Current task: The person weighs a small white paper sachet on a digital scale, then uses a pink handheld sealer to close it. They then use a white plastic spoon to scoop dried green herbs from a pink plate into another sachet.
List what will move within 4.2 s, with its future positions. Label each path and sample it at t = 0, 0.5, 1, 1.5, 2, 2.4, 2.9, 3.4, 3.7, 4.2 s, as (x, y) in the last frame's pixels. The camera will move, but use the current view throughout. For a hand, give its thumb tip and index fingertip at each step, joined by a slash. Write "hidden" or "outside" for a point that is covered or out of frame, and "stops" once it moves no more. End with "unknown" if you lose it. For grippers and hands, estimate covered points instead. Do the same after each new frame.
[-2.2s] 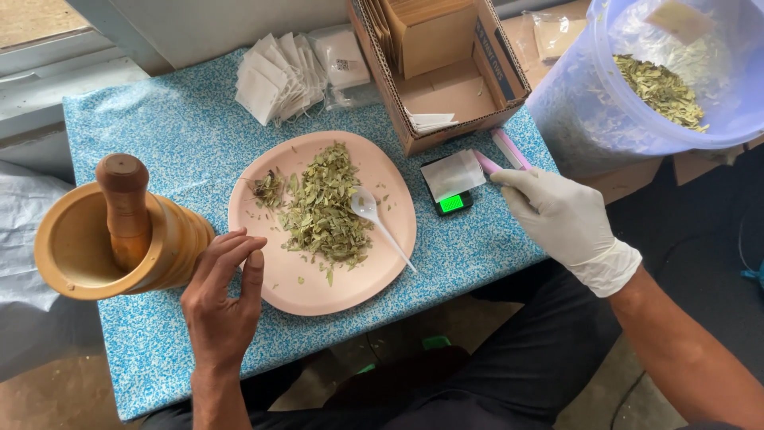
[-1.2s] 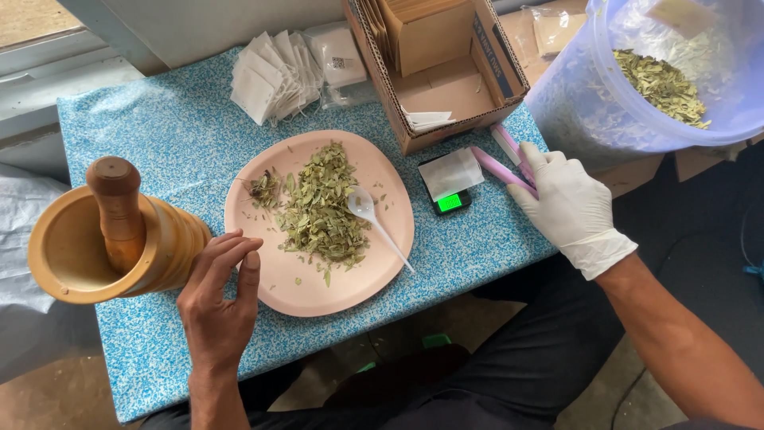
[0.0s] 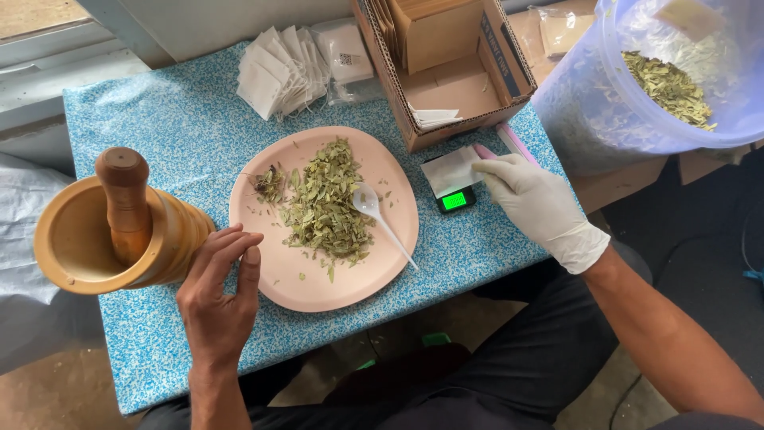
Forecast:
small white paper sachet: (451, 171) (484, 147) (463, 160) (456, 160) (455, 166) stops
right hand: (488, 178)/(477, 167) (523, 135)/(502, 129) (498, 144)/(477, 141) (491, 146)/(471, 144) (495, 162)/(479, 155) (524, 148)/(514, 141) (541, 143)/(526, 136) (517, 151)/(503, 146) (507, 173)/(493, 166) (492, 166)/(453, 179)

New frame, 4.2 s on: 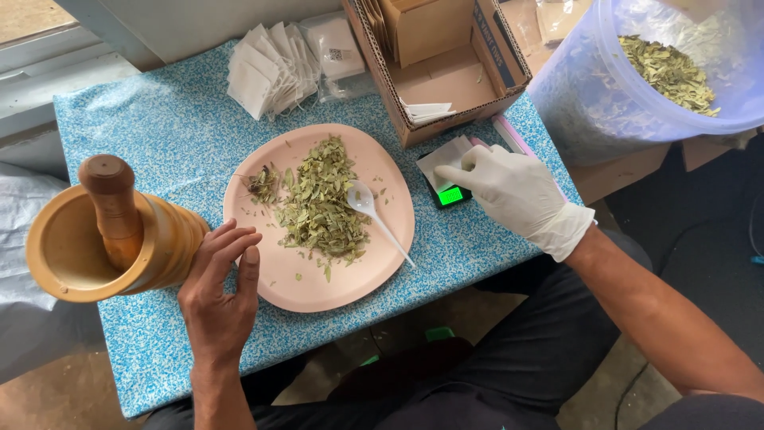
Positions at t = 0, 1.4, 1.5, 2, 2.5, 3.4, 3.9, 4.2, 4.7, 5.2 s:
right hand: (486, 158)/(447, 173) (498, 201)/(476, 187) (495, 201)/(474, 188) (490, 203)/(469, 194) (492, 201)/(477, 187) (493, 196)/(485, 202) (490, 199)/(476, 191) (492, 193)/(486, 204) (488, 194)/(475, 192) (488, 198)/(469, 188)

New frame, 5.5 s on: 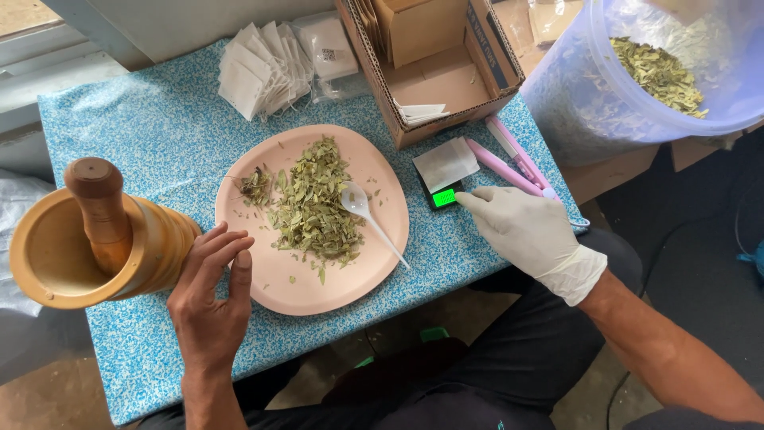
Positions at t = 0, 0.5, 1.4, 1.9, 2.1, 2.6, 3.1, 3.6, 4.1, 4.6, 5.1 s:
small white paper sachet: (445, 165) (445, 165) (445, 165) (445, 165) (442, 165) (462, 157) (457, 161) (448, 164) stops
right hand: (484, 201)/(464, 197) (485, 202)/(465, 192) (483, 200)/(466, 190) (500, 158)/(474, 157) (492, 159)/(473, 167) (490, 137)/(483, 140) (476, 142)/(459, 150) (461, 145)/(445, 151) (461, 146)/(452, 146) (466, 141)/(455, 133) (473, 145)/(470, 133)

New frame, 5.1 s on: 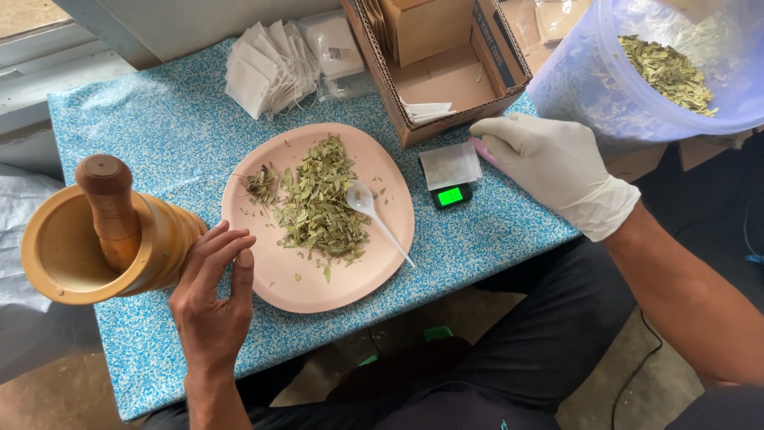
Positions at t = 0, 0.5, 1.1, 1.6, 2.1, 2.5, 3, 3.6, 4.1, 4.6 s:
small white paper sachet: (450, 165) (450, 165) (450, 165) (450, 165) (450, 165) (450, 165) (450, 165) (450, 165) (447, 161) (436, 174)
left hand: (248, 254)/(253, 243) (247, 253)/(254, 241) (247, 251)/(254, 240) (249, 250)/(255, 239) (252, 251)/(260, 238) (224, 261)/(260, 239) (220, 264)/(259, 239) (221, 263)/(256, 239) (235, 258)/(254, 239) (308, 251)/(310, 226)
right hand: (480, 143)/(477, 130) (482, 148)/(483, 133) (501, 136)/(490, 142) (501, 140)/(488, 144) (496, 138)/(484, 141) (483, 129)/(463, 126) (503, 156)/(505, 159) (487, 173)/(468, 163) (497, 168)/(473, 169) (498, 150)/(465, 168)

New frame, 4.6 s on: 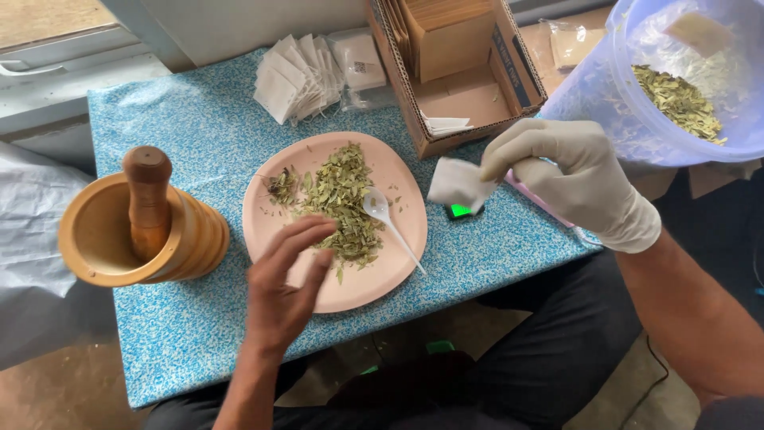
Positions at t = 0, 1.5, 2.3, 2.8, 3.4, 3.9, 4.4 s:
small white paper sachet: (461, 184) (316, 206) (351, 212) (366, 217) (366, 222) (383, 228) (387, 231)
pink handheld sealer: (537, 199) (551, 176) (486, 194) (441, 212) (428, 216) (416, 219) (414, 220)
left hand: (332, 251)/(335, 227) (304, 223)/(317, 206) (345, 237)/(350, 214) (356, 241)/(365, 221) (362, 243)/(372, 226) (373, 248)/(384, 228) (377, 248)/(388, 230)
right hand: (519, 165)/(487, 180) (548, 193)/(553, 163) (491, 227)/(469, 165) (448, 234)/(429, 189) (435, 239)/(413, 192) (424, 240)/(417, 212) (423, 238)/(404, 206)

